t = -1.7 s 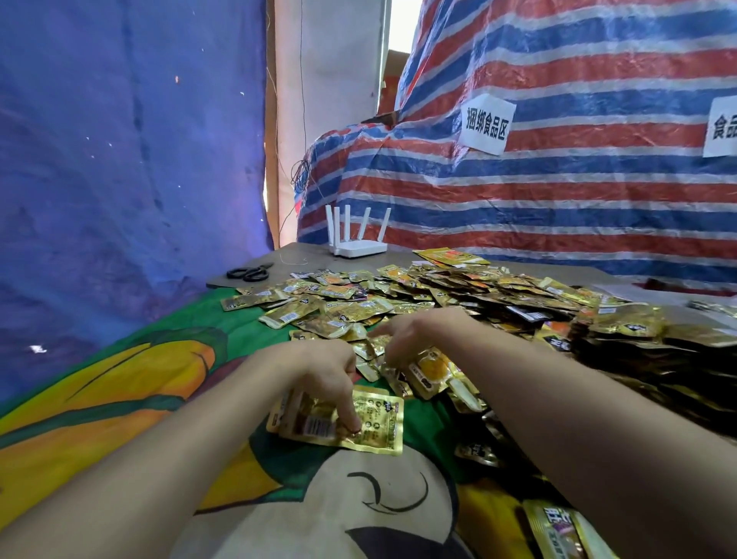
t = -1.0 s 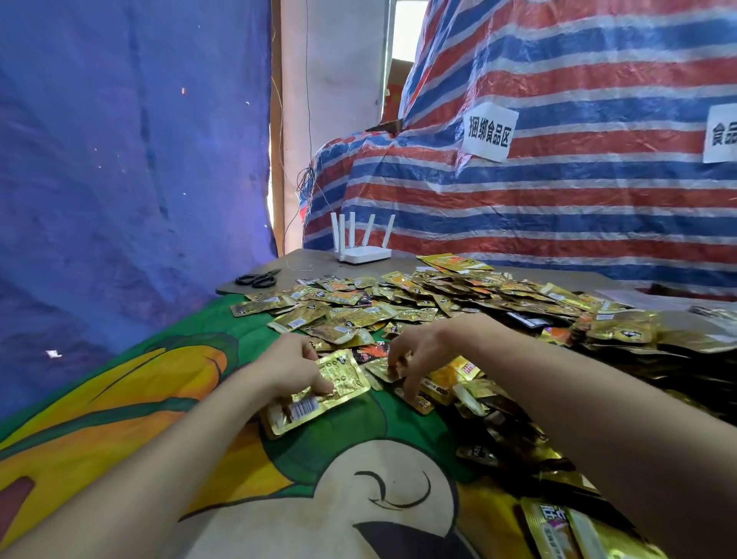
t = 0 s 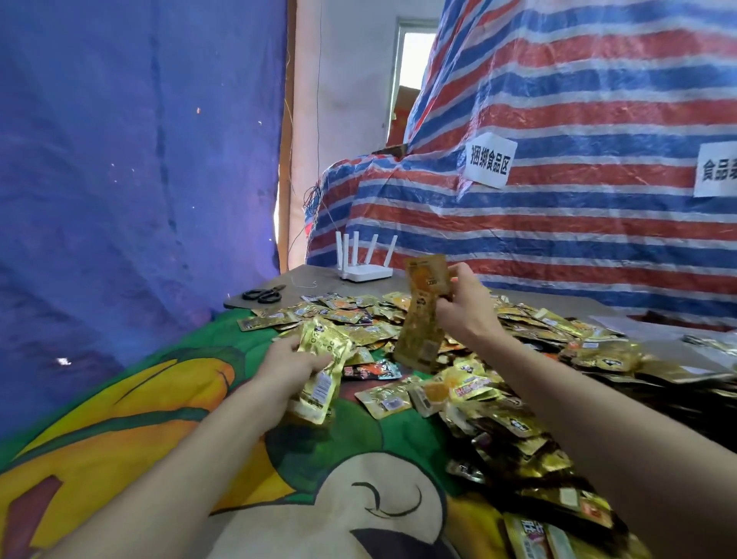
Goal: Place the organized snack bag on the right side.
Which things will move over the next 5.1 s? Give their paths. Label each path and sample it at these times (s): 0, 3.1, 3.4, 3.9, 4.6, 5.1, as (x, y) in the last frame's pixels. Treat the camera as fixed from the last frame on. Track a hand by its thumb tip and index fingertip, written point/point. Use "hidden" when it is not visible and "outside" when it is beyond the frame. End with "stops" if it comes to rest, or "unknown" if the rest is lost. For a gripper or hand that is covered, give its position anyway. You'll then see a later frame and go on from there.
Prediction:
stack of gold snack bags with barcode: (319, 369) (439, 446) (444, 437) (440, 456) (449, 438) (425, 445)
thin yellow rubber band: hidden hidden hidden hidden (612, 451) (463, 420)
left hand: (332, 359)/(315, 345) (464, 483)/(449, 442) (484, 458)/(474, 444) (467, 440)/(482, 446) (484, 464)/(507, 447) (458, 452)/(468, 458)
right hand: (438, 301)/(434, 284) outside outside outside (625, 436)/(624, 414) (468, 405)/(467, 393)

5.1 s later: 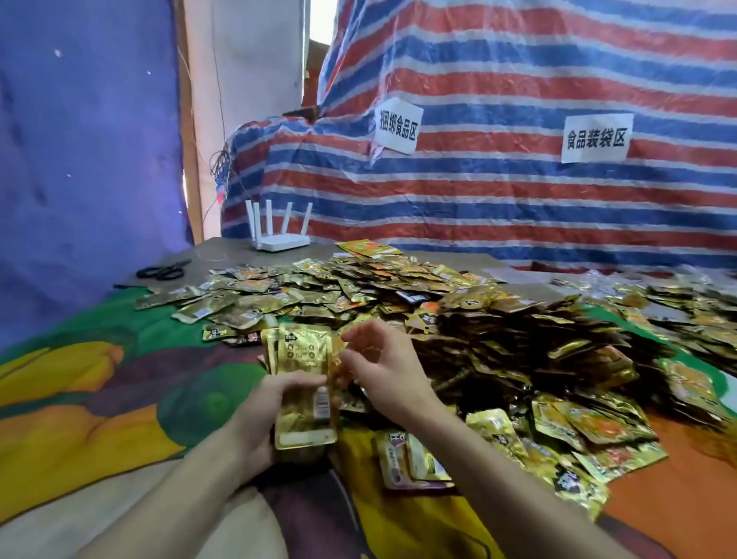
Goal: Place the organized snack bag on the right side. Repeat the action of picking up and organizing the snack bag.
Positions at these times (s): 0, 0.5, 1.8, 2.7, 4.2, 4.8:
stack of gold snack bags with barcode: (303, 386) (268, 365) (265, 368) (289, 355) hidden hidden
thin yellow rubber band: (339, 362) (322, 352) (306, 368) hidden hidden hidden
left hand: (330, 387)/(341, 391) (296, 356)/(311, 340) (293, 358)/(313, 355) (304, 340)/(325, 327) (248, 341)/(252, 325) (231, 328)/(245, 317)
right hand: (343, 349)/(342, 339) (330, 361)/(326, 340) (306, 374)/(316, 319) (278, 396)/(312, 341) (339, 308)/(337, 297) (320, 322)/(327, 310)

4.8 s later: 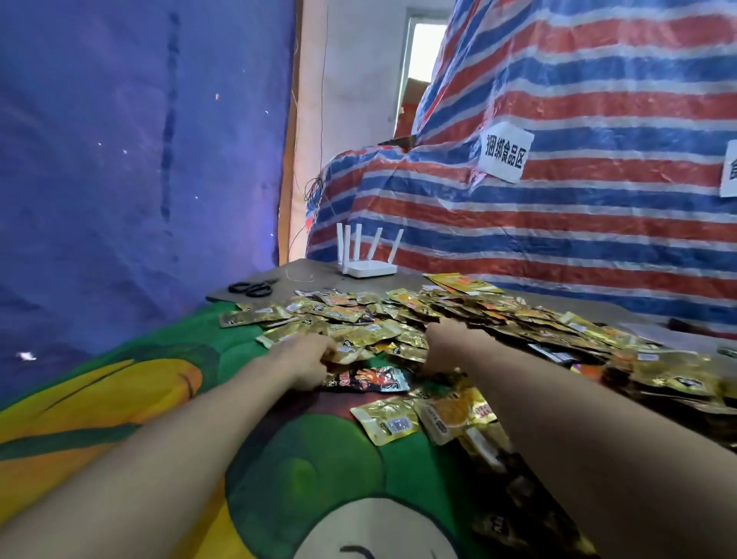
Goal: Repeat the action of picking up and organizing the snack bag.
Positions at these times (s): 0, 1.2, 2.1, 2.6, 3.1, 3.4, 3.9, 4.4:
stack of gold and orange snack bags: hidden (301, 375) (402, 451) (379, 426) (324, 375) (333, 378) (357, 407) (390, 458)
left hand: (318, 364)/(334, 350) (284, 349)/(311, 368) (406, 475)/(395, 426) (358, 435)/(368, 409) (325, 377)/(316, 361) (326, 375)/(330, 357) (354, 401)/(358, 378) (398, 482)/(395, 409)
right hand: (423, 369)/(433, 355) (453, 314)/(447, 312) (478, 359)/(415, 382) (451, 409)/(429, 391) (424, 483)/(411, 433) (340, 534)/(364, 481) (465, 453)/(433, 446) (531, 557)/(518, 547)

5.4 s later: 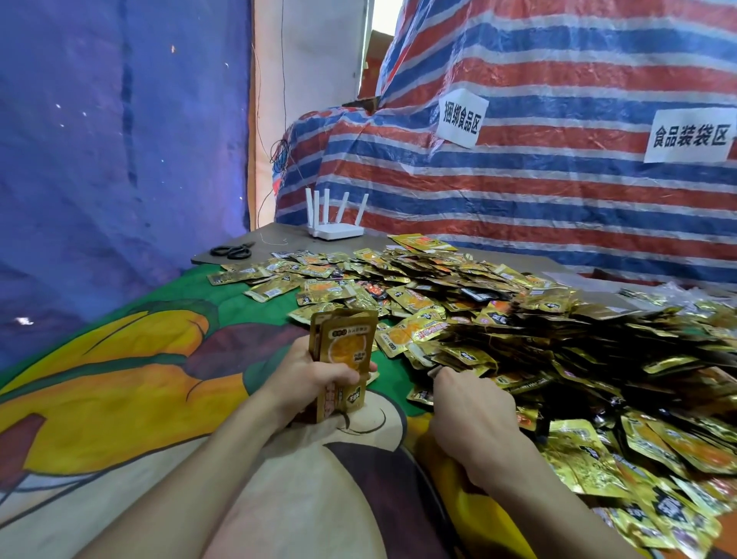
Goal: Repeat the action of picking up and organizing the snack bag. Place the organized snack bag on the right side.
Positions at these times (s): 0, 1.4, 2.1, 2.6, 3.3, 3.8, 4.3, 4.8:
stack of gold and orange snack bags: (342, 363) (336, 361) (326, 346) (344, 333) (357, 348) (482, 284) hidden hidden
left hand: (359, 378)/(366, 352) (368, 361)/(386, 334) (344, 333)/(358, 312) (359, 317)/(362, 301) (376, 332)/(395, 328) (369, 329)/(394, 334) (331, 330)/(340, 335) (335, 326)/(327, 296)
right hand: (443, 396)/(435, 386) (395, 368)/(395, 373) (399, 363)/(395, 329) (354, 373)/(387, 315) (348, 396)/(375, 315) (474, 312)/(495, 288) (507, 300)/(527, 306) (392, 300)/(408, 293)

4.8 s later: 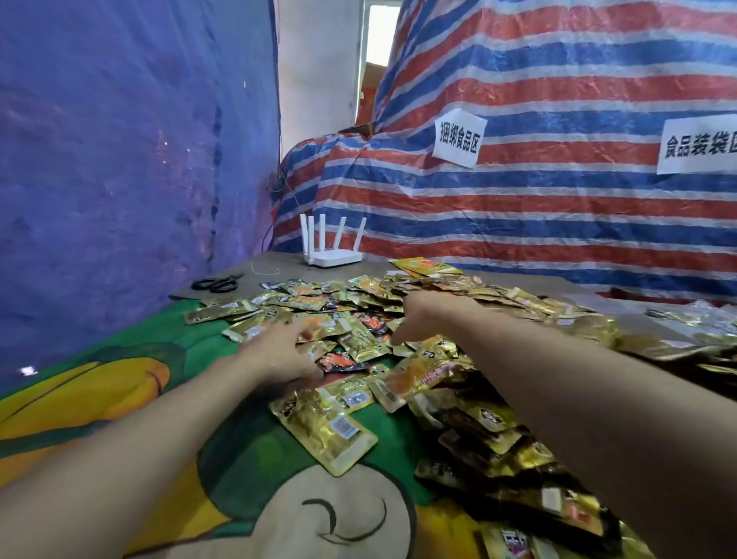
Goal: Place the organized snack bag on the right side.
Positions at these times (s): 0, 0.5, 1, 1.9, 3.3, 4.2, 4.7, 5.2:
stack of black and gold snack bags: hidden hidden (291, 352) (329, 403) (374, 428) (422, 449) (366, 435) (377, 455)
left hand: (323, 372)/(315, 334) (328, 354)/(314, 351) (279, 339)/(289, 339) (325, 394)/(294, 359) (392, 458)/(361, 386) (453, 495)/(455, 468) (398, 446)/(377, 419) (417, 463)/(407, 438)
right hand: (393, 337)/(411, 327) (408, 341)/(412, 335) (410, 271)/(412, 275) (357, 449)/(352, 388) (414, 387)/(380, 386) (599, 419)/(594, 423) outside outside

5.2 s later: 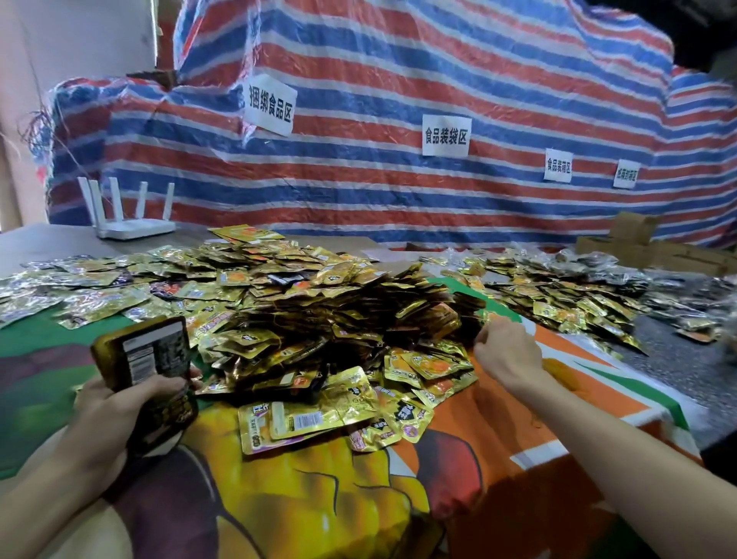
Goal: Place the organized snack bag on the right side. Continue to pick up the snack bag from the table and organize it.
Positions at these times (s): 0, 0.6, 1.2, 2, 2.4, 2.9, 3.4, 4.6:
stack of black and gold snack bags: (150, 384) (127, 383) (139, 394) (123, 375) (94, 354) (142, 356) (132, 360) hidden
thin yellow rubber band: hidden (201, 348) (198, 365) (218, 345) hidden hidden hidden hidden
left hand: (183, 380)/(182, 368) (149, 378)/(179, 363) (162, 392)/(194, 362) (142, 362)/(171, 334) (115, 333)/(136, 315) (168, 345)/(185, 352) (156, 348)/(192, 333) (153, 353)/(159, 350)
right hand: (487, 342)/(482, 345) (203, 338)/(202, 341) (202, 357)/(202, 361) (203, 343)/(200, 303) (133, 396)/(162, 330) (142, 393)/(164, 335) (129, 406)/(160, 316) (271, 256)/(299, 265)

